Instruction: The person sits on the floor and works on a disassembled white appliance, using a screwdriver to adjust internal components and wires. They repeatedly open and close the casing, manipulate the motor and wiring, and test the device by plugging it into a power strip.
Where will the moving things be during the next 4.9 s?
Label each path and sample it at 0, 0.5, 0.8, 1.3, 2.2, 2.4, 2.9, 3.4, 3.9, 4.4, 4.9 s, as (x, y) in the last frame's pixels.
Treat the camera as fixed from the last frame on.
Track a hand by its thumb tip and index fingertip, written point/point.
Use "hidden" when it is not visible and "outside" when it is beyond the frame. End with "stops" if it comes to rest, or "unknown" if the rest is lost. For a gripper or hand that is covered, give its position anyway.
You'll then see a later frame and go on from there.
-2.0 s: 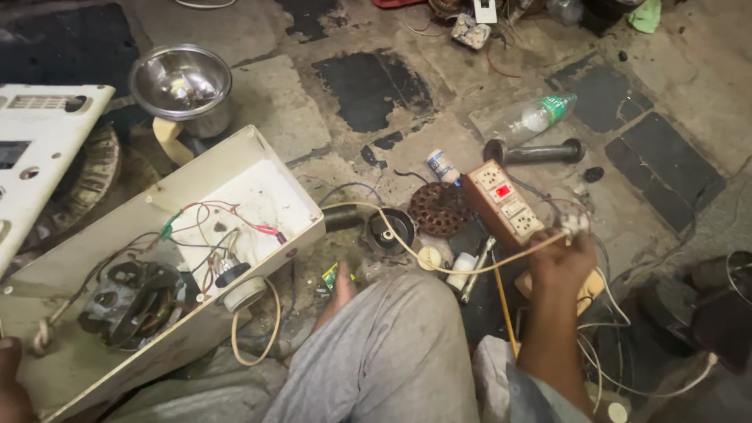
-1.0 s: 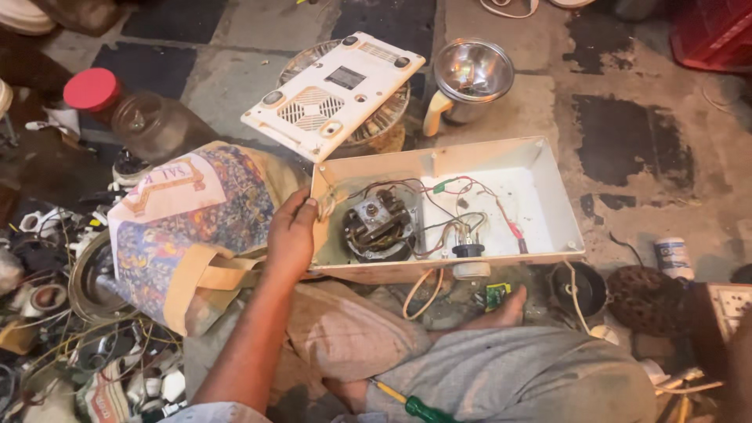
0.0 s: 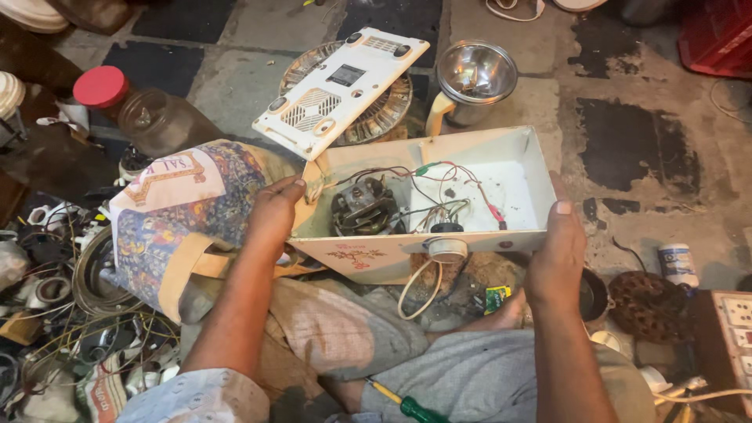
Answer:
white mixer grinder body with motor: (421, 206) (434, 215) (428, 222) (439, 222) (450, 228) (443, 224) (427, 228) (428, 236) (424, 240) (427, 238) (401, 237)
left hand: (301, 183)/(307, 178) (308, 203)/(313, 196) (300, 190)/(309, 194) (287, 107)/(283, 103) (276, 118)/(273, 103) (266, 114)/(271, 105) (294, 212)/(300, 216) (292, 231)/(295, 248) (277, 246)/(282, 236) (280, 243)/(286, 225) (275, 243)/(278, 227)
right hand: (567, 202)/(548, 175) (579, 212)/(552, 193) (560, 204)/(538, 204) (556, 199)/(541, 199) (558, 208)/(549, 224) (550, 208)/(536, 218) (554, 215)/(539, 227) (559, 220)/(551, 233) (558, 225)/(541, 233) (560, 224)/(546, 234) (470, 385)/(474, 370)

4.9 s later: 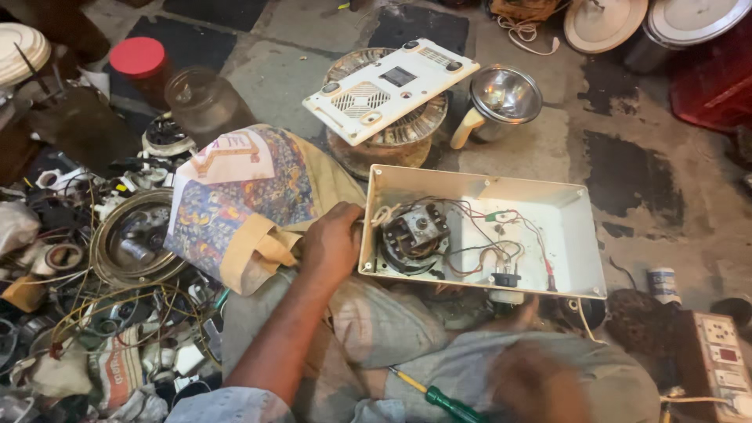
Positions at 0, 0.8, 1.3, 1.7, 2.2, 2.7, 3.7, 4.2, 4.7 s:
white mixer grinder body with motor: (479, 233) (471, 231) (469, 231) (468, 230) (472, 231) (482, 233) (461, 227) (464, 199) (447, 211)
green-handled screwdriver: (437, 397) (424, 294) (396, 283) (525, 296) (413, 396) stops
left hand: (357, 228)/(362, 213) (346, 228)/(350, 209) (344, 228)/(348, 210) (344, 229)/(348, 210) (350, 227)/(338, 214) (385, 214)/(416, 240) (504, 158)/(527, 124) (476, 105)/(487, 116) (452, 250)/(452, 239)
right hand: (518, 373)/(522, 361) (433, 323)/(438, 291) (400, 302)/(406, 276) (550, 332)/(549, 299) (512, 405)/(517, 388) (601, 177)/(565, 194) (531, 206)/(492, 195) (537, 144)/(502, 126) (506, 211)/(511, 195)

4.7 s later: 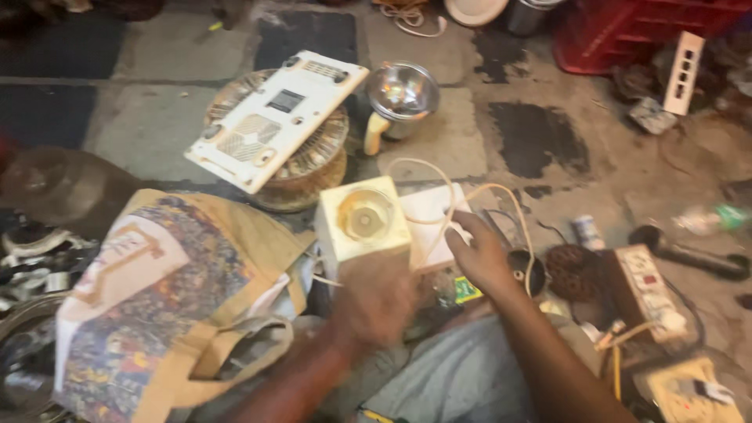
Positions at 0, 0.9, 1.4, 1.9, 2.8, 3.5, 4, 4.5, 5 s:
white power plug with cord: (671, 321) (671, 321) (671, 321) (671, 321) (671, 321) (667, 322) (693, 328) hidden hidden
left hand: (400, 286)/(397, 274) (440, 391)/(439, 360) (441, 379)/(436, 353) (457, 370)/(450, 342) (471, 396)/(445, 353) (459, 389)/(442, 343) (466, 386)/(444, 355) (466, 387)/(450, 356) (317, 240)/(324, 247)
right hand: (443, 224)/(444, 204) (552, 384)/(563, 358) (548, 389)/(558, 361) (544, 370)/(556, 347) (565, 350)/(578, 326) (655, 334)/(663, 303) (664, 335)/(677, 319) (570, 278)/(576, 249) (401, 211)/(398, 195)

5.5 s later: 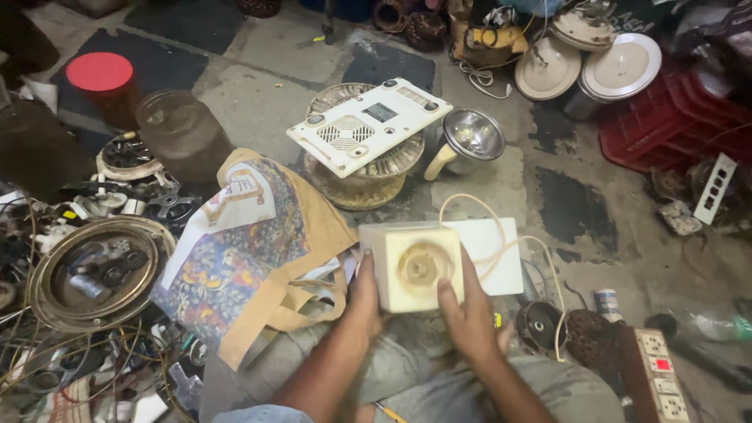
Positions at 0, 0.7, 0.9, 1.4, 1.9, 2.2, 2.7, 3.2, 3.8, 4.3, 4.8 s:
white mixer grinder body with motor: (432, 263) (451, 246) (487, 238) (499, 251) (513, 235) (563, 228) (588, 277) (702, 247) (616, 225) (500, 241) (497, 259)
left hand: (366, 252)/(388, 255) (379, 224)/(399, 197) (402, 243)/(406, 210) (359, 229)/(381, 219) (388, 223)/(405, 213) (404, 219)/(430, 215) (500, 226)/(468, 135) outside (474, 137)/(504, 147) (395, 230)/(410, 252) (397, 244)/(418, 262)
right hand: (440, 284)/(459, 247) (556, 265)/(491, 247) (572, 270)/(522, 239) (519, 303)/(496, 268) (536, 303)/(516, 263) (596, 308)/(577, 260) (643, 279)/(599, 229) (742, 163)/(695, 116) (672, 249)/(644, 221) (562, 280)/(552, 265) (557, 292)/(545, 276)

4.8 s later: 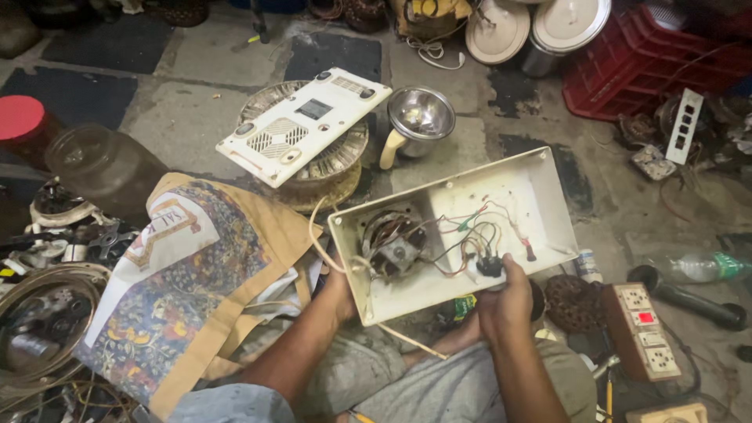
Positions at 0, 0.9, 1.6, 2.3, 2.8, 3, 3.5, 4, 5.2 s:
white mixer grinder body with motor: (452, 233) (598, 329) (439, 227) (452, 232) (482, 241) (482, 247) (475, 264) (474, 262) (451, 262)
left hand: (350, 235)/(376, 249) (535, 336)/(616, 249) (347, 246)/(382, 252) (350, 256)/(380, 263) (381, 251)/(375, 243) (378, 256)/(375, 242) (367, 283)/(364, 268) (368, 282)/(347, 247) (423, 254)/(429, 237)
right hand: (508, 256)/(498, 242) (522, 234)/(504, 214) (499, 252)/(491, 248) (508, 265)/(496, 269) (520, 277)/(505, 276) (515, 288)/(499, 284) (500, 327)/(483, 326) (502, 316)/(509, 316) (436, 288)/(439, 280)

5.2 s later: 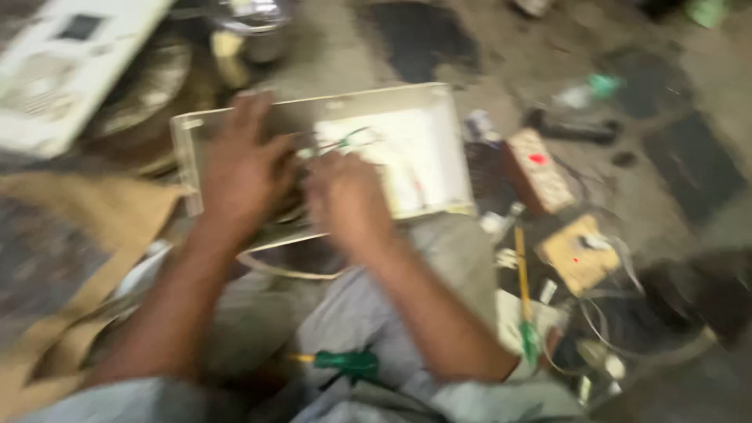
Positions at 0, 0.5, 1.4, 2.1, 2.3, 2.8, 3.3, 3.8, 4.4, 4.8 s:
white mixer grinder body with motor: (323, 165) (324, 151) (331, 165) (332, 159) (320, 159) (355, 160) (347, 159) (348, 150) stops
green-handled screwdriver: (333, 361) (333, 361) (333, 361) (333, 361) (333, 361) (333, 361) (349, 336) (373, 167) (362, 148) (341, 133)
white cloth rag: (523, 323) (523, 323) (560, 285) (533, 276) (527, 280) stops
left hand: (293, 166)/(293, 145) (291, 158)/(290, 139) (307, 146)/(301, 152) (293, 169)/(290, 150) (299, 167)/(296, 152) (264, 179)/(264, 162) (284, 177)/(286, 161) (305, 158)/(302, 143) (304, 160)/(294, 152) (303, 162)/(292, 156)
right hand: (312, 197)/(312, 188) (462, 308)/(462, 298) (571, 254)/(560, 243) (475, 365)/(478, 338) (473, 414)/(476, 397) (492, 323)/(493, 315) (379, 341)/(346, 322) (378, 180)/(380, 156) (372, 162)/(380, 148) (358, 151)/(376, 146)

